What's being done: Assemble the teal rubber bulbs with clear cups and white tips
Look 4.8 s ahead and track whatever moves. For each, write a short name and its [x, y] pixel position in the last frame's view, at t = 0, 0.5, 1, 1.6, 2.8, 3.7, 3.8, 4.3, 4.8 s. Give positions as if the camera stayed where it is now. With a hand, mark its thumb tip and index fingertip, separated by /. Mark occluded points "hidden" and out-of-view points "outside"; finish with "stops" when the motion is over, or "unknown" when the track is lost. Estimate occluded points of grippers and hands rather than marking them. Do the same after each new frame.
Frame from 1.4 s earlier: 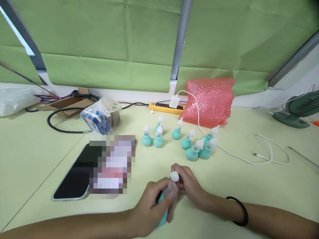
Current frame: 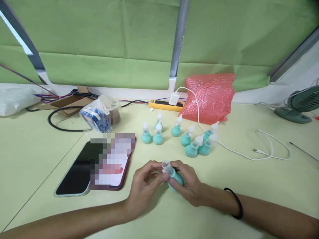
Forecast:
teal rubber bulb: [176, 181] [176, 184] [176, 183] [174, 186] [171, 187] [170, 195] [170, 207] [175, 163] [173, 167]
clear plastic cup: [168, 169] [169, 166] [170, 163] [169, 165] [156, 178] [158, 191] [153, 174] [155, 160] [154, 161]
left hand: [169, 175]/[168, 171] [165, 170]/[171, 177] [162, 170]/[169, 167] [162, 168]/[164, 172] [166, 171]/[157, 182] [169, 174]/[151, 190] [165, 166]/[150, 184] [155, 161]/[156, 159] [149, 146]/[151, 133]
right hand: [169, 179]/[166, 172] [172, 174]/[168, 174] [171, 172]/[172, 173] [169, 172]/[172, 175] [163, 190]/[169, 189] [162, 206]/[160, 204] [165, 212]/[162, 211] [172, 164]/[169, 162] [173, 166]/[173, 163]

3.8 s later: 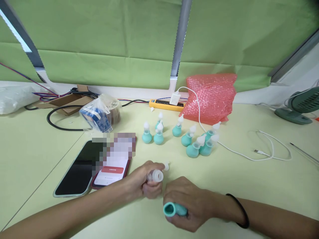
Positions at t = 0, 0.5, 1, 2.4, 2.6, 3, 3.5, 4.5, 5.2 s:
teal rubber bulb: [174, 210] [179, 164] [176, 168] [175, 171] stops
teal rubber bulb: [147, 137] [147, 137] [147, 137] [188, 194] [191, 196] [181, 213] [186, 195] [189, 197] [193, 202]
clear plastic cup: [156, 176] [158, 161] stops
clear plastic cup: [147, 131] [147, 131] [147, 131] [166, 182] [169, 183] [157, 207] [161, 184] [167, 181] [168, 186]
white nozzle tip: [147, 125] [147, 125] [147, 125] [151, 176] [156, 177] [153, 166] hidden hidden hidden
left hand: [168, 167]/[153, 186] [157, 162]/[158, 160] [151, 146]/[154, 134] [161, 167]/[153, 190] [160, 158]/[144, 190] [157, 168]/[152, 166] [155, 161]/[159, 160] [155, 185]/[162, 188] [159, 181]/[156, 185]
right hand: [170, 215]/[166, 214] [175, 166]/[173, 163] [176, 167]/[176, 164] [187, 200]/[176, 179] [181, 199]/[174, 187] [176, 219]/[163, 201] [180, 196]/[169, 180] [185, 193]/[175, 183] [185, 197]/[174, 187]

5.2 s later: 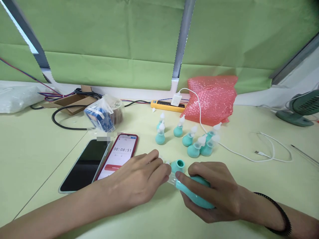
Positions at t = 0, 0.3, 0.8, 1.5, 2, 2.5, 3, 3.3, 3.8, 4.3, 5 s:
teal rubber bulb: [195, 192] [195, 195] [197, 198] [196, 196] [196, 208] [197, 203] [198, 202] [203, 201] [198, 203] [197, 219] [187, 182]
clear plastic cup: [172, 179] [171, 182] [171, 188] [172, 186] [172, 200] [170, 192] [174, 190] [176, 187] [174, 191] [175, 214] [166, 176]
left hand: [163, 175]/[161, 178] [171, 187]/[170, 182] [169, 183]/[171, 189] [162, 185]/[161, 190] [161, 198]/[156, 209] [167, 186]/[168, 189] [171, 190]/[176, 193] [170, 186]/[178, 189] [163, 190]/[162, 199] [167, 168]/[164, 178] [173, 178]/[168, 177]
right hand: [187, 189]/[177, 179] [188, 191]/[177, 181] [190, 197]/[179, 187] [190, 197]/[179, 186] [190, 209]/[176, 201] [192, 202]/[180, 194] [191, 201]/[180, 191] [194, 198]/[184, 187] [192, 205]/[180, 193] [195, 219]/[183, 212] [182, 190]/[175, 179]

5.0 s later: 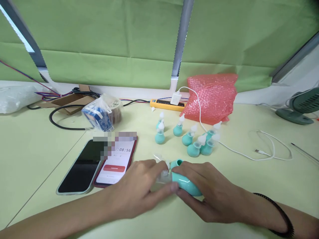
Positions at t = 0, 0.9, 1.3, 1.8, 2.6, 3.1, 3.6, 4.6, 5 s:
teal rubber bulb: [187, 184] [214, 210] [207, 169] [195, 167] [196, 167] stops
teal rubber bulb: [193, 151] [193, 151] [193, 151] [193, 151] [193, 151] [193, 151] [193, 151] [225, 147] [250, 203]
clear plastic cup: [165, 177] [160, 194] [155, 189] hidden hidden hidden [156, 162] [155, 165] [155, 165]
clear plastic cup: [197, 145] [197, 145] [197, 145] [197, 145] [197, 145] [197, 145] [197, 145] [259, 134] [238, 178]
white nozzle tip: [202, 140] [202, 140] [202, 140] [202, 140] [202, 140] [202, 140] [202, 140] [287, 121] [231, 160]
left hand: [172, 180]/[167, 179] [169, 201]/[154, 198] [154, 196]/[152, 184] [153, 177]/[160, 176] [167, 182]/[172, 175] [164, 178]/[165, 168] [153, 165]/[156, 160] [146, 155]/[155, 155] [155, 153]/[159, 153]
right hand: [182, 193]/[174, 181] [213, 220]/[197, 203] [211, 172]/[203, 168] [204, 166]/[197, 166] [204, 169]/[194, 163] [202, 170]/[193, 160] [206, 138]/[209, 131] [269, 125]/[265, 124] [235, 172]/[225, 168]

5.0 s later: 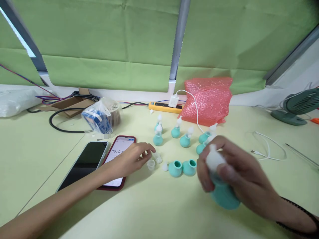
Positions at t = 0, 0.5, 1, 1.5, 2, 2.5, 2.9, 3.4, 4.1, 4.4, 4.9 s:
teal rubber bulb: [224, 193] [187, 212] [195, 216] [196, 228] [192, 219] [181, 212] [186, 214] [187, 213] [182, 210] [183, 213] [181, 214]
clear plastic cup: [217, 173] [180, 212] [184, 217] [184, 228] [181, 216] [169, 186] [171, 179] [171, 178] [169, 178] stops
white nozzle tip: [214, 158] [169, 213] [173, 215] [149, 152] [155, 153] [165, 155] stops
left hand: [151, 154]/[156, 154] [177, 233]/[157, 220] [179, 211]/[156, 230] [149, 154]/[143, 153] [144, 158]/[143, 157] [160, 172]/[166, 164] [166, 186]/[174, 181] [157, 187]/[168, 184] [158, 208]/[162, 197] [161, 211]/[161, 202] [159, 208]/[159, 204]
right hand: [214, 167]/[209, 165] [168, 235]/[187, 225] outside outside [173, 225]/[184, 229] [179, 208]/[177, 201] [174, 214]/[167, 187] [172, 210]/[169, 185] [167, 206]/[171, 188] [167, 209]/[170, 190] [165, 211]/[169, 189]

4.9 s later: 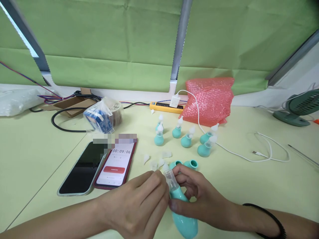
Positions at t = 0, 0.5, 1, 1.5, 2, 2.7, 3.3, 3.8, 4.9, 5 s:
teal rubber bulb: [184, 214] [188, 211] [191, 215] [200, 196] [205, 198] [205, 197] [202, 197] [186, 199] [197, 171] [196, 155]
clear plastic cup: [171, 180] [175, 178] [176, 176] [197, 163] [199, 168] [198, 168] [192, 172] [168, 196] [160, 186] [161, 185]
left hand: [163, 207]/[162, 204] [159, 185]/[171, 183] [165, 201]/[165, 192] [150, 166]/[148, 171] [151, 156]/[148, 162] [152, 159]/[150, 164] [154, 156]/[151, 163] [179, 207]/[164, 196] [166, 190]/[157, 186] [162, 188]/[157, 183]
right hand: [168, 211]/[171, 189] [172, 214]/[174, 185] [175, 202]/[172, 183] [196, 179]/[185, 160] [205, 186]/[190, 164] [203, 187]/[189, 167] [192, 190]/[186, 169] [171, 212]/[177, 206] [188, 179]/[183, 168] [187, 162]/[184, 152]

